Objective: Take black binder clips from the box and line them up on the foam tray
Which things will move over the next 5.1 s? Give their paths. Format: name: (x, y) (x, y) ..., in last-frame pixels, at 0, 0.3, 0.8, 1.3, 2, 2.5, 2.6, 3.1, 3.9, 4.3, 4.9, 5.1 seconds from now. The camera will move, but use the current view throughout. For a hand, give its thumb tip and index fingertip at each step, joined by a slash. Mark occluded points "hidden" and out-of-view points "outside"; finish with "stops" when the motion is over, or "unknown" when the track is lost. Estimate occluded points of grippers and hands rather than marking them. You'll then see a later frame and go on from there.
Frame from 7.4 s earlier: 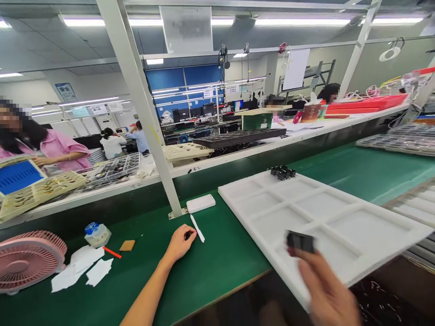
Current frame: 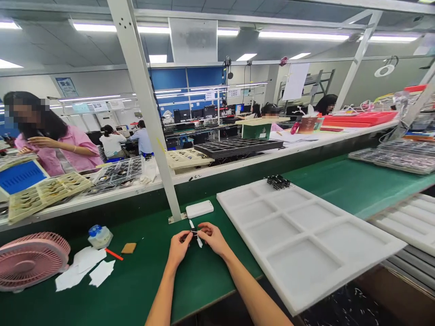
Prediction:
right hand: (198, 232)/(198, 228) (195, 233)/(196, 231) (196, 232)/(198, 237) (196, 233)/(199, 241) (193, 240)/(199, 248) (194, 235)/(198, 241) (195, 234)/(198, 239) (195, 232)/(200, 239) (192, 235)/(196, 236) (193, 231)/(196, 235) stops

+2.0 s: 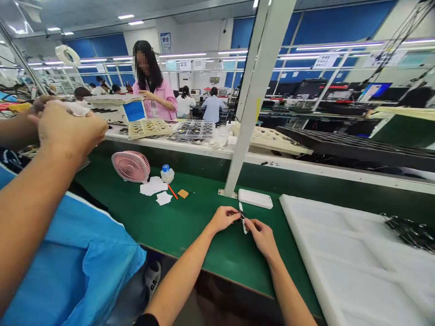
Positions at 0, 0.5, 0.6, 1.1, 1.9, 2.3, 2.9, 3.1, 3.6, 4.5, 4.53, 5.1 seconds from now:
black binder clip: (243, 216) (244, 215) (246, 214) (244, 212) (242, 210) (243, 210) (244, 212) (244, 211) (245, 213) (245, 201) (246, 201) (245, 198)
left hand: (242, 216)/(242, 216) (244, 214)/(243, 216) (245, 213)/(243, 215) (245, 212)/(243, 213) (243, 208)/(241, 210) (245, 209)/(242, 211) (245, 210)/(242, 213) (245, 210)/(242, 213) (246, 212)/(242, 214) (245, 200)/(240, 205) stops
right hand: (246, 219)/(247, 229) (250, 216)/(249, 223) (250, 216)/(250, 221) (249, 214)/(252, 223) (245, 214)/(248, 218) (248, 212)/(248, 217) (250, 211)/(249, 219) (250, 211)/(250, 220) (249, 213)/(250, 219) (250, 198)/(252, 209) (251, 199)/(252, 209) (250, 198)/(250, 202)

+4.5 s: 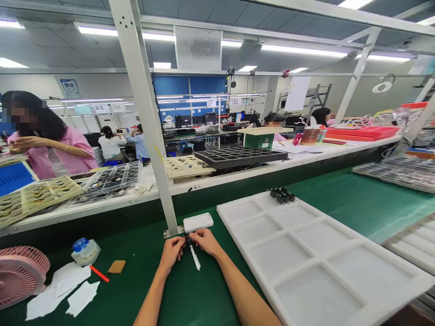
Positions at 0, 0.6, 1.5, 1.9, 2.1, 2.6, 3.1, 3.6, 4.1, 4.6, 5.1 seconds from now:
left hand: (186, 238)/(185, 246) (186, 237)/(186, 242) (186, 237)/(185, 241) (186, 237)/(185, 240) (186, 237)/(185, 239) (188, 239)/(188, 241) (187, 240)/(188, 240) (186, 240)/(186, 242) (186, 241)/(183, 241) (191, 248)/(187, 252) (191, 247)/(189, 249)
right hand: (190, 234)/(195, 244) (189, 235)/(192, 237) (189, 233)/(193, 240) (189, 233)/(193, 240) (189, 234)/(192, 240) (188, 237)/(189, 241) (187, 239)/(189, 241) (187, 238)/(188, 240) (187, 238)/(189, 241) (191, 245)/(193, 247) (190, 243)/(191, 245)

